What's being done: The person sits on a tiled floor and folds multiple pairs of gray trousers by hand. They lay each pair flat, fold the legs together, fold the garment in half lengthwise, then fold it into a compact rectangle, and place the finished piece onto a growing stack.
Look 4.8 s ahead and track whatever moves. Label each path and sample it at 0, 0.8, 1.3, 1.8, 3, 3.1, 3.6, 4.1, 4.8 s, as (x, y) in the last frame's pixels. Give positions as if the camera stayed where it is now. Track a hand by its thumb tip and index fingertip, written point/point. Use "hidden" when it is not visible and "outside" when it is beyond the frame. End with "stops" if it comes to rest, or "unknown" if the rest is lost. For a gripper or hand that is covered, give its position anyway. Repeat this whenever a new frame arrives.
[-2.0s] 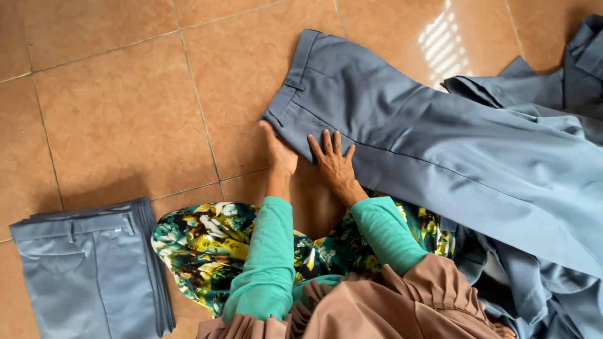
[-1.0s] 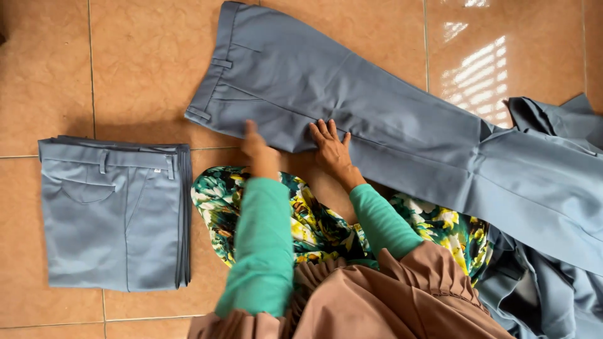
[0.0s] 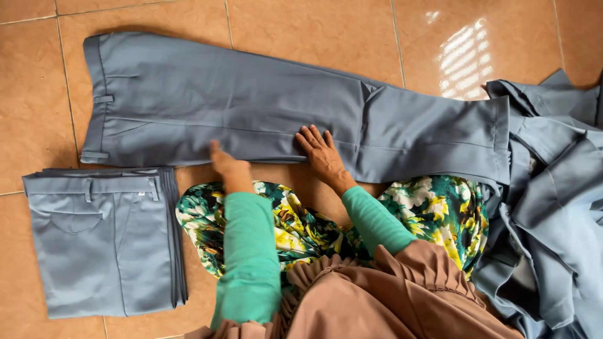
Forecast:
gray trousers: (292, 118) (239, 108) (246, 110) (251, 111) (257, 107) (257, 104) (251, 108) (249, 106) (249, 112)
left hand: (216, 137)/(223, 150) (193, 134)/(210, 148) (282, 105)/(279, 93) (299, 83)/(299, 65) (304, 62)/(298, 57) (311, 63)/(305, 52) (325, 74)/(324, 55) (358, 113)/(357, 91) (317, 112)/(305, 96)
right hand: (313, 158)/(297, 136) (340, 161)/(323, 137) (383, 110)/(389, 95) (391, 115)/(393, 105) (430, 96)/(442, 87) (424, 92)/(445, 70) (392, 92)/(401, 73) (364, 105)/(369, 86) (414, 116)/(430, 116)

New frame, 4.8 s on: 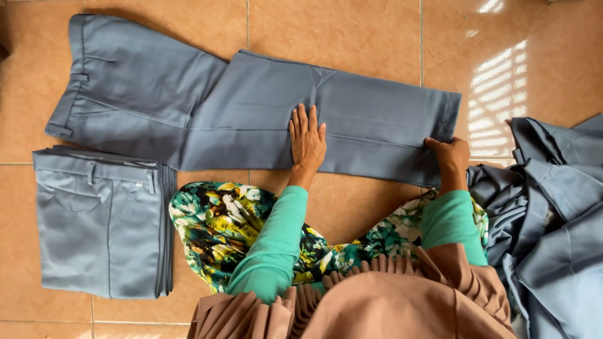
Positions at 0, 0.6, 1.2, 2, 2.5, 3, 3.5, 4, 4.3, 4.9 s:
gray trousers: (254, 115) (336, 131) (267, 109) (264, 109) (260, 104) (259, 107) (260, 109) (313, 136) (299, 138) (322, 132)
left hand: (324, 124)/(313, 106) (405, 142)/(400, 123) (267, 119)/(277, 121) (333, 136)/(331, 115) (300, 105)/(295, 85) (299, 106)/(293, 85) (291, 150)/(280, 131) (348, 183)/(350, 169) (324, 195)/(338, 191) (344, 197)/(345, 200)
right hand: (426, 140)/(444, 142) (520, 128)/(529, 103) (307, 135)/(313, 115) (332, 123)/(338, 105) (350, 111)/(360, 90) (392, 112)/(410, 92) (388, 148)/(394, 144) (416, 139)/(421, 122) (292, 135)/(299, 108) (345, 163)/(348, 139)

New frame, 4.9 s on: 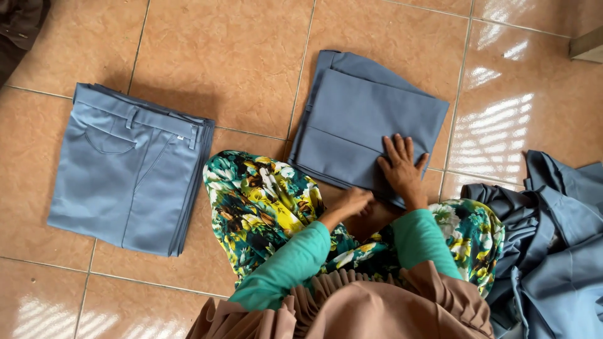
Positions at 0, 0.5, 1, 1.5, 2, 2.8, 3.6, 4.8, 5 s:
gray trousers: (367, 124) (386, 127) (380, 127) (374, 127) (372, 130) (373, 125) (358, 138) (369, 115) (364, 120)
left hand: (372, 191)/(369, 196) (327, 142)/(320, 138) (342, 138)/(338, 119) (333, 138)/(331, 120) (332, 139)/(333, 120) (330, 136)/(328, 117) (340, 147)/(313, 140) (306, 135)/(291, 131) (297, 138)/(285, 126)
right hand: (379, 159)/(385, 138) (394, 162)/(406, 141) (356, 151)/(362, 133) (357, 136)/(367, 118) (425, 99)/(439, 85) (395, 166)/(410, 148) (383, 204)/(380, 168) (392, 182)/(408, 170) (401, 177)/(418, 165)

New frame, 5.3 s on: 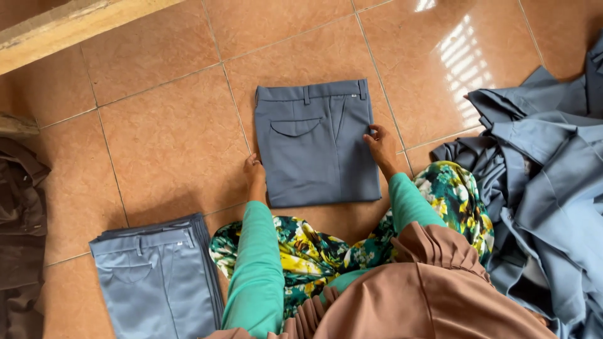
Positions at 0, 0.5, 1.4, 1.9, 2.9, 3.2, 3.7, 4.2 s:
gray trousers: (316, 144) (317, 140) (315, 140) (314, 144) (293, 179) (228, 214) (116, 311) (147, 294)
left hand: (255, 159)/(256, 153) (259, 143)/(257, 144) (269, 199)/(264, 188) (302, 195)/(301, 200) (298, 218)/(295, 213) (222, 256)/(219, 246) outside (195, 338)/outside
right hand: (364, 136)/(370, 126) (370, 111)/(379, 98) (375, 195)/(380, 182) (365, 191)/(374, 185) (345, 135)/(351, 130) (265, 131)/(267, 114) (157, 240)/(176, 211) (185, 240)/(194, 216)

